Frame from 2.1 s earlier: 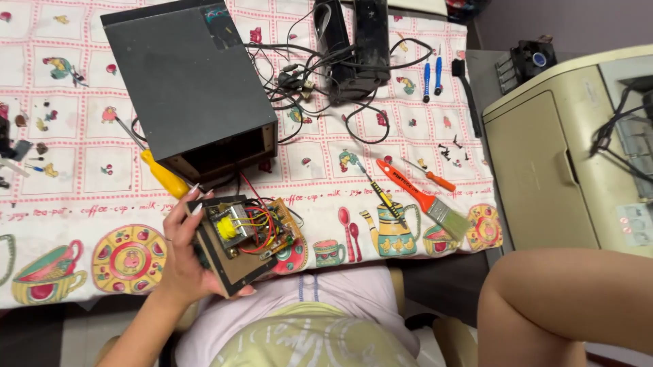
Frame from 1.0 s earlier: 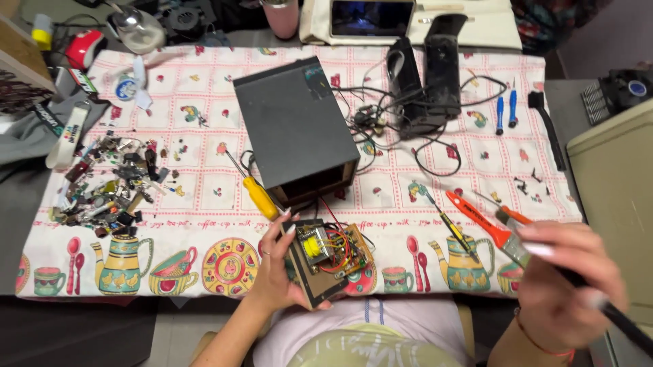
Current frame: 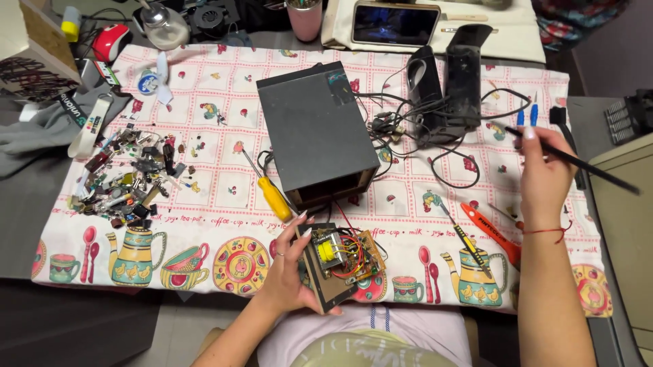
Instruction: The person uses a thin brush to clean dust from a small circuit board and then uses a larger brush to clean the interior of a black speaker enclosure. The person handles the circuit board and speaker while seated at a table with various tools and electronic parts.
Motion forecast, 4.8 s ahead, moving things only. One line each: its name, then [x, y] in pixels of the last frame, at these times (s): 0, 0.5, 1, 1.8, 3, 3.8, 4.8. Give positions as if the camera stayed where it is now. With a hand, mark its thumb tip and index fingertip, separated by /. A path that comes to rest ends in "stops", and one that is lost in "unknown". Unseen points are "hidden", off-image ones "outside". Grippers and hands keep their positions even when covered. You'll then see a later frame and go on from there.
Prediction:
speaker panel with circuit board and transformer: [338, 261] [343, 258] [345, 257] [340, 257] [348, 249] [348, 248] [360, 241]
thin black paintbrush: [563, 156] [542, 228] [486, 263] [470, 270] [469, 265] [443, 268] [430, 323]
left hand: [338, 313]/[308, 235] [344, 313]/[315, 234] [342, 312]/[315, 233] [341, 311]/[311, 241] [357, 289]/[315, 247] [357, 293]/[314, 228] [374, 289]/[329, 222]
right hand: [534, 130]/[527, 131] [514, 203]/[514, 195] [430, 255]/[423, 250] [421, 265]/[412, 268] [405, 246]/[397, 245] [385, 252]/[385, 258] [402, 295]/[407, 292]

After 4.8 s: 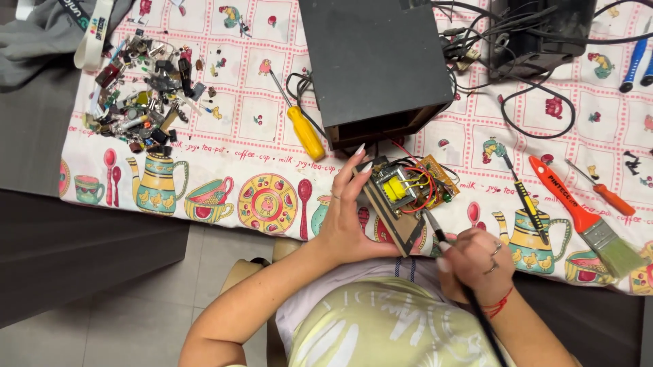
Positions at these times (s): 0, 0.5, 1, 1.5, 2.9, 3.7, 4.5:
thin black paintbrush: [467, 291] [462, 294] [490, 290] [463, 293] [481, 288] [485, 290] [548, 218]
right hand: [439, 258]/[443, 254] [440, 262]/[440, 253] [457, 266]/[454, 259] [435, 260]/[435, 254] [458, 253]/[459, 248] [463, 257]/[463, 251] [513, 190]/[509, 196]

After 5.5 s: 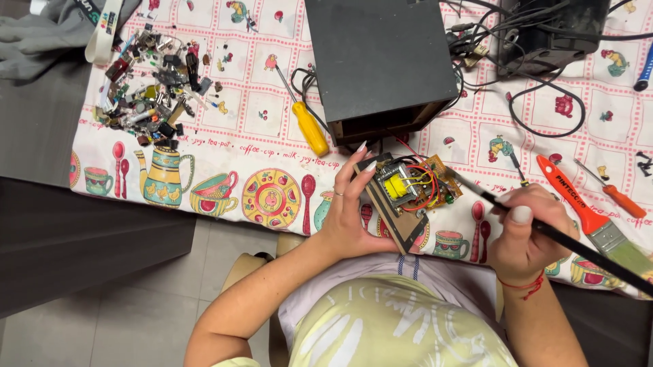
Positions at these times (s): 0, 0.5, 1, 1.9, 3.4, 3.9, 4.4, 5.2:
thin black paintbrush: [551, 232] [549, 233] [559, 177] [548, 144] [550, 164] [558, 162] [534, 171] [550, 173]
right hand: [519, 207]/[509, 204] [500, 201]/[490, 197] [534, 163]/[521, 173] [528, 138]/[519, 148] [524, 152]/[514, 161] [544, 151]/[536, 158] [495, 159]/[490, 158] [532, 157]/[525, 165]

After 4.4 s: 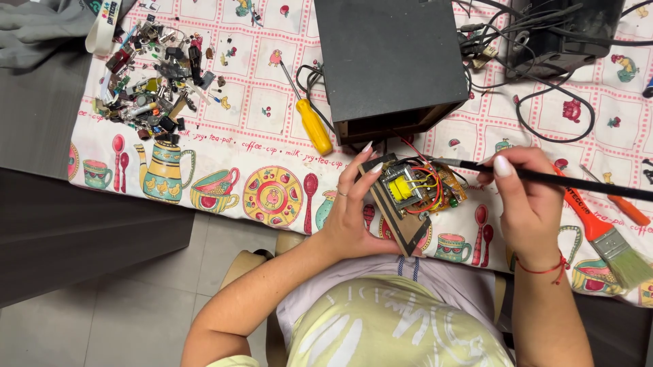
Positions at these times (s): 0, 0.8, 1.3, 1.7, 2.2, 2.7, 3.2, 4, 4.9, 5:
thin black paintbrush: [543, 177] [559, 179] [559, 177] [556, 179] [553, 179] [572, 181] [569, 178] [548, 177] [544, 90] [543, 95]
right hand: [503, 163]/[498, 162] [542, 163]/[533, 170] [537, 161]/[520, 160] [533, 165]/[522, 170] [530, 164]/[513, 164] [561, 164]/[540, 173] [563, 162]/[545, 174] [521, 166]/[507, 168] [482, 113]/[461, 138] [487, 113]/[464, 138]

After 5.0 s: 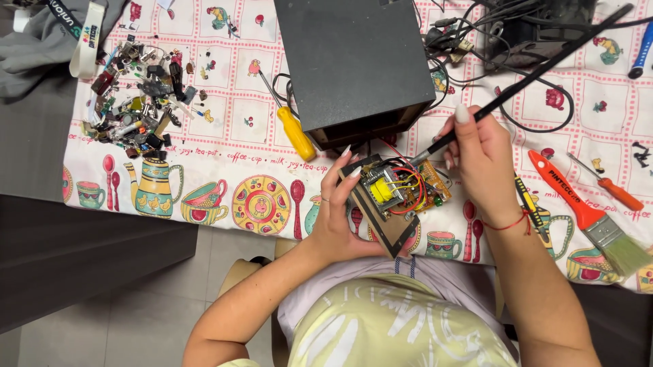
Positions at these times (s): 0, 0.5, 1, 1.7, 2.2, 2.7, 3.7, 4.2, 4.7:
thin black paintbrush: [515, 88] [550, 165] [564, 249] [489, 346] [412, 322] [453, 328] [507, 351] outside [649, 197]
right hand: [462, 110]/[442, 136] [512, 150]/[493, 160] [545, 206]/[521, 207] [450, 275]/[444, 253] [400, 250]/[417, 265] [418, 261]/[424, 241] [482, 261]/[476, 240] [620, 193]/[615, 197] unknown

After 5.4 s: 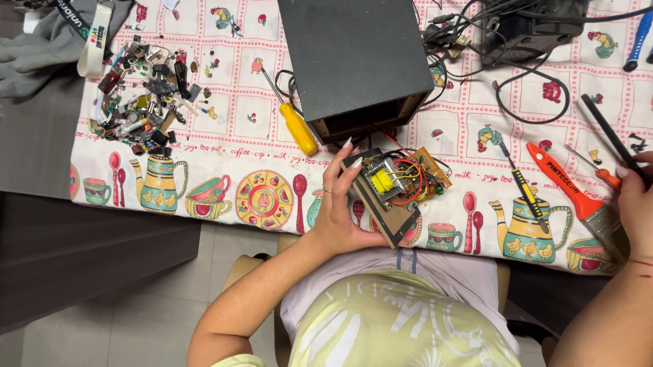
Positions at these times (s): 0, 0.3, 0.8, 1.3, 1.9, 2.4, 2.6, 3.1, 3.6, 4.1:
wide orange-handled paintbrush: [584, 204] [584, 204] [584, 204] [579, 207] [638, 236] [510, 171] [523, 179] [499, 262] [469, 250] [557, 252]
left hand: [402, 245]/[358, 167] [401, 244]/[358, 167] [404, 244]/[357, 168] [402, 246]/[356, 170] [401, 244]/[358, 168] [399, 242]/[360, 173] [401, 244]/[360, 173] [404, 243]/[360, 172] [407, 244]/[363, 173] [397, 246]/[350, 183]
right hand: [628, 167]/[636, 158] [634, 166]/[635, 166] [632, 188]/[631, 189] [577, 222]/[602, 205] [629, 238]/[619, 218] [471, 163]/[474, 154] [488, 175]/[488, 170] [463, 259]/[468, 244] [443, 239]/[437, 234] [530, 233]/[532, 221]

